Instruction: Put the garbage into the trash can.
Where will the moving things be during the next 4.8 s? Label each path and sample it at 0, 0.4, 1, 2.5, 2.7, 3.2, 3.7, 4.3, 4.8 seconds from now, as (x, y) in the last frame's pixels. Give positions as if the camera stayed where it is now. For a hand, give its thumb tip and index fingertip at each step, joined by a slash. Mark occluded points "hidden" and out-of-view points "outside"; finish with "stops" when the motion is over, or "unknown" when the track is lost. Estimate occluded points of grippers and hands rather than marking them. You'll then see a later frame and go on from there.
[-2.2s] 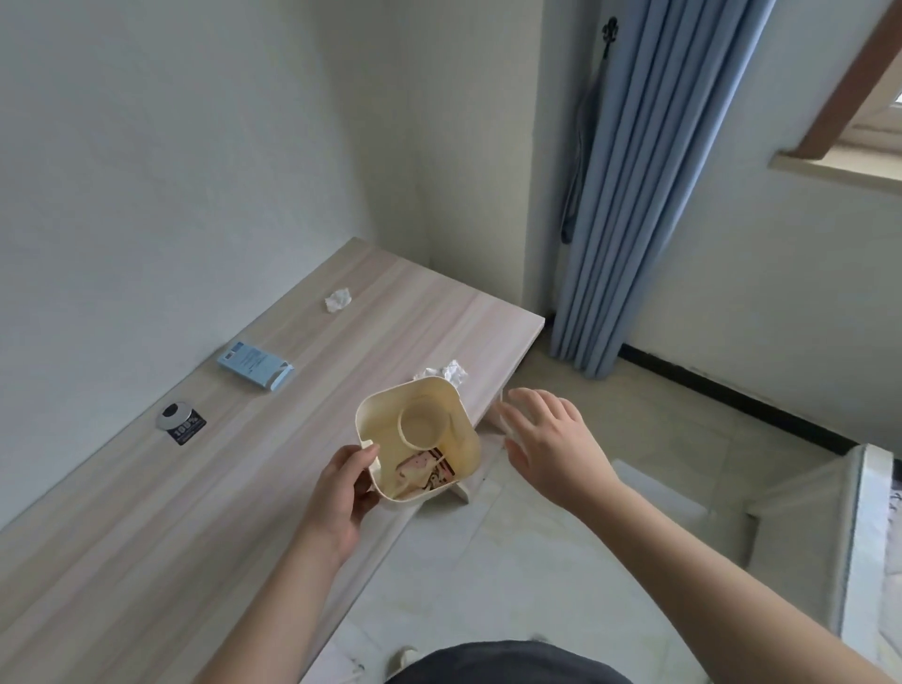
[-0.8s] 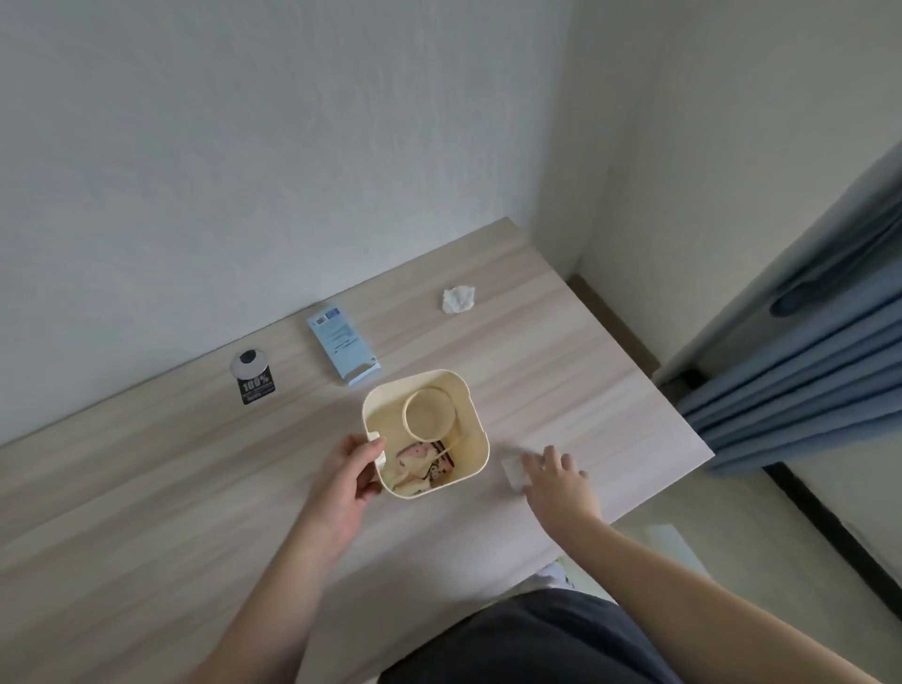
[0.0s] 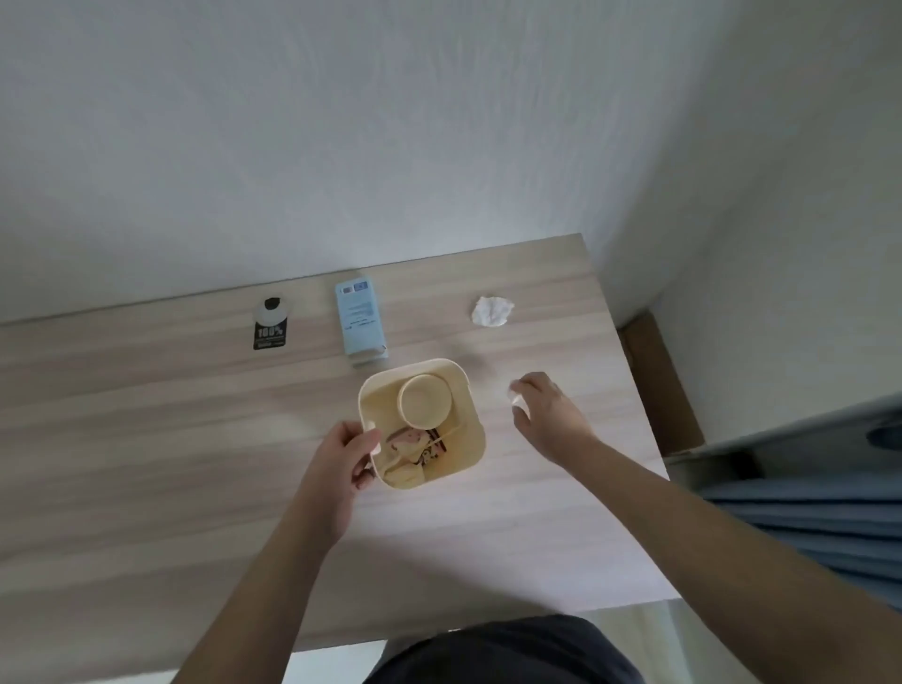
cream plastic trash can: (421, 423) (412, 411) (407, 424) (272, 474) (273, 456) (265, 428) (256, 407) (251, 422) (290, 422)
crumpled white tissue: (492, 312) (482, 311) (500, 356) hidden hidden hidden hidden hidden hidden
left hand: (377, 434)/(367, 442) (368, 425)/(362, 431) (365, 443)/(357, 448) (222, 486)/(222, 487) (221, 469)/(224, 473) (215, 447)/(213, 453) (209, 433)/(207, 440) (207, 451)/(204, 459) (241, 447)/(238, 455)
right hand: (520, 405)/(513, 388) (497, 338)/(488, 309) (509, 350)/(504, 347) (288, 451)/(278, 441) (318, 413)/(308, 404) (355, 344)/(357, 331) (329, 349)/(341, 310) (367, 375)/(376, 323) (362, 357)/(356, 297)

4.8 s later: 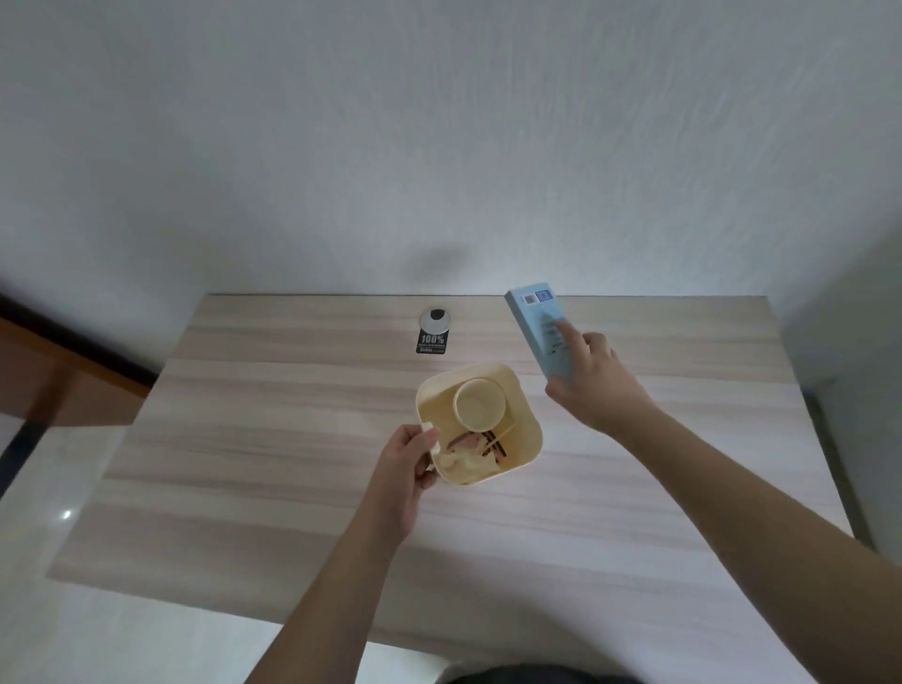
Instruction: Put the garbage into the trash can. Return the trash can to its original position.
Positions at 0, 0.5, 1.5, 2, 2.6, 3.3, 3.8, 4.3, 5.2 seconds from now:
cream plastic trash can: (479, 424) (487, 460) (427, 475) (442, 490) (426, 476) (445, 515) (472, 507) (524, 524) outside
light blue cardboard box: (543, 331) (513, 415) (436, 471) (425, 493) (420, 477) (461, 444) (472, 405) (529, 429) (312, 612)
left hand: (436, 437)/(428, 444) (439, 455)/(431, 469) (389, 485)/(392, 487) (398, 478)/(387, 490) (376, 469)/(374, 480) (335, 502)/(417, 455) (403, 511)/(410, 447) (444, 534)/(441, 443) outside/(244, 670)
right hand: (551, 378)/(556, 321) (542, 490)/(546, 416) (442, 514)/(453, 472) (432, 520)/(417, 468) (475, 495)/(498, 419) (483, 560)/(514, 454) (485, 564)/(534, 463) (541, 605)/(589, 508) outside/(397, 660)

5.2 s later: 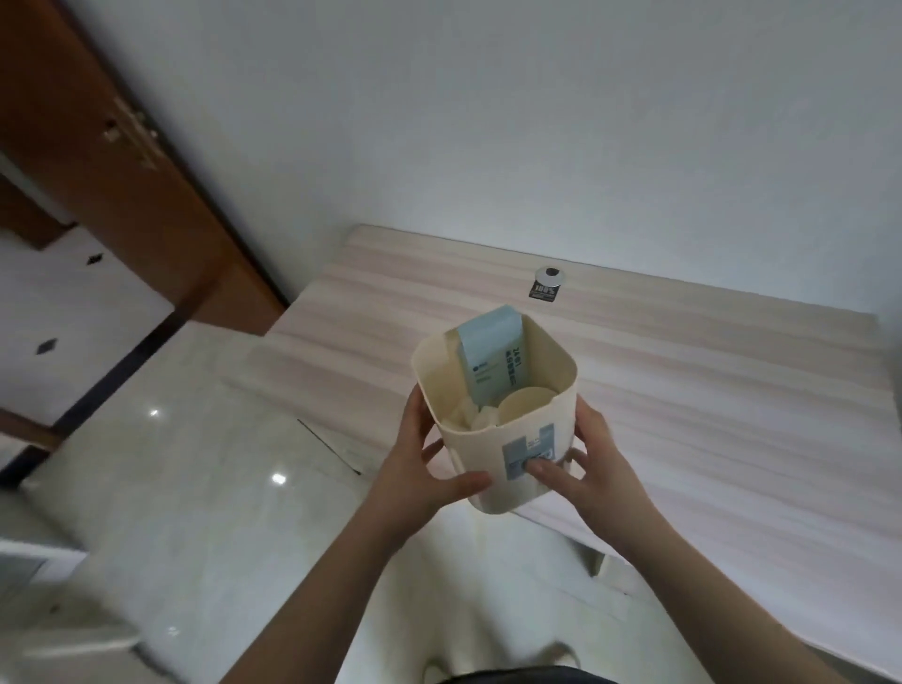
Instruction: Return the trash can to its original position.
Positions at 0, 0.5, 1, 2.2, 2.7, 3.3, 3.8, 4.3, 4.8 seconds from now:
cream plastic trash can: (498, 410) (221, 491) outside outside outside (27, 252) (84, 208) (153, 178) (250, 160)
light blue cardboard box: (492, 357) (205, 436) outside outside outside (29, 226) (89, 185) (164, 157) (263, 141)
left hand: (495, 477)/(440, 381) (223, 565)/(168, 474) outside outside outside (11, 273)/(9, 238) (65, 227)/(80, 201) (128, 192)/(163, 164) (223, 170)/(250, 133)
right hand: (529, 462)/(549, 388) (256, 535)/(270, 450) outside outside outside (30, 264)/(58, 238) (84, 215)/(106, 197) (148, 190)/(168, 172) (243, 178)/(277, 174)

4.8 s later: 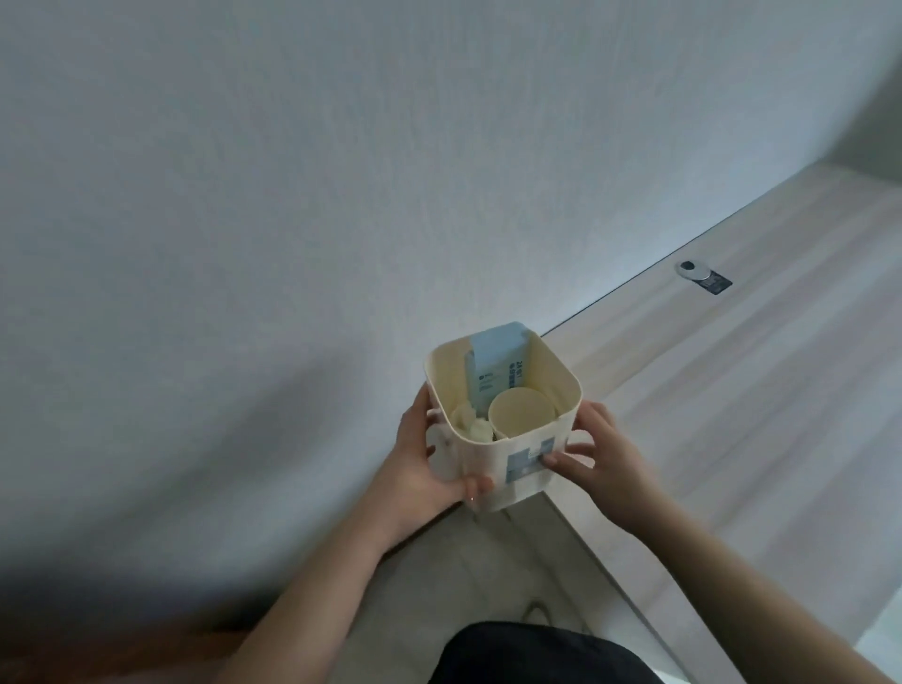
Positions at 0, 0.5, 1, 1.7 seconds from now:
cream plastic trash can: (503, 416) (555, 346) (562, 339) (540, 343)
light blue cardboard box: (496, 367) (553, 310) (554, 309) (531, 319)
left hand: (499, 479)/(446, 377) (538, 392)/(515, 322) (532, 375)/(526, 323) (496, 359)/(491, 342)
right hand: (543, 451)/(547, 395) (584, 369)/(599, 328) (603, 357)/(602, 316) (588, 367)/(591, 337)

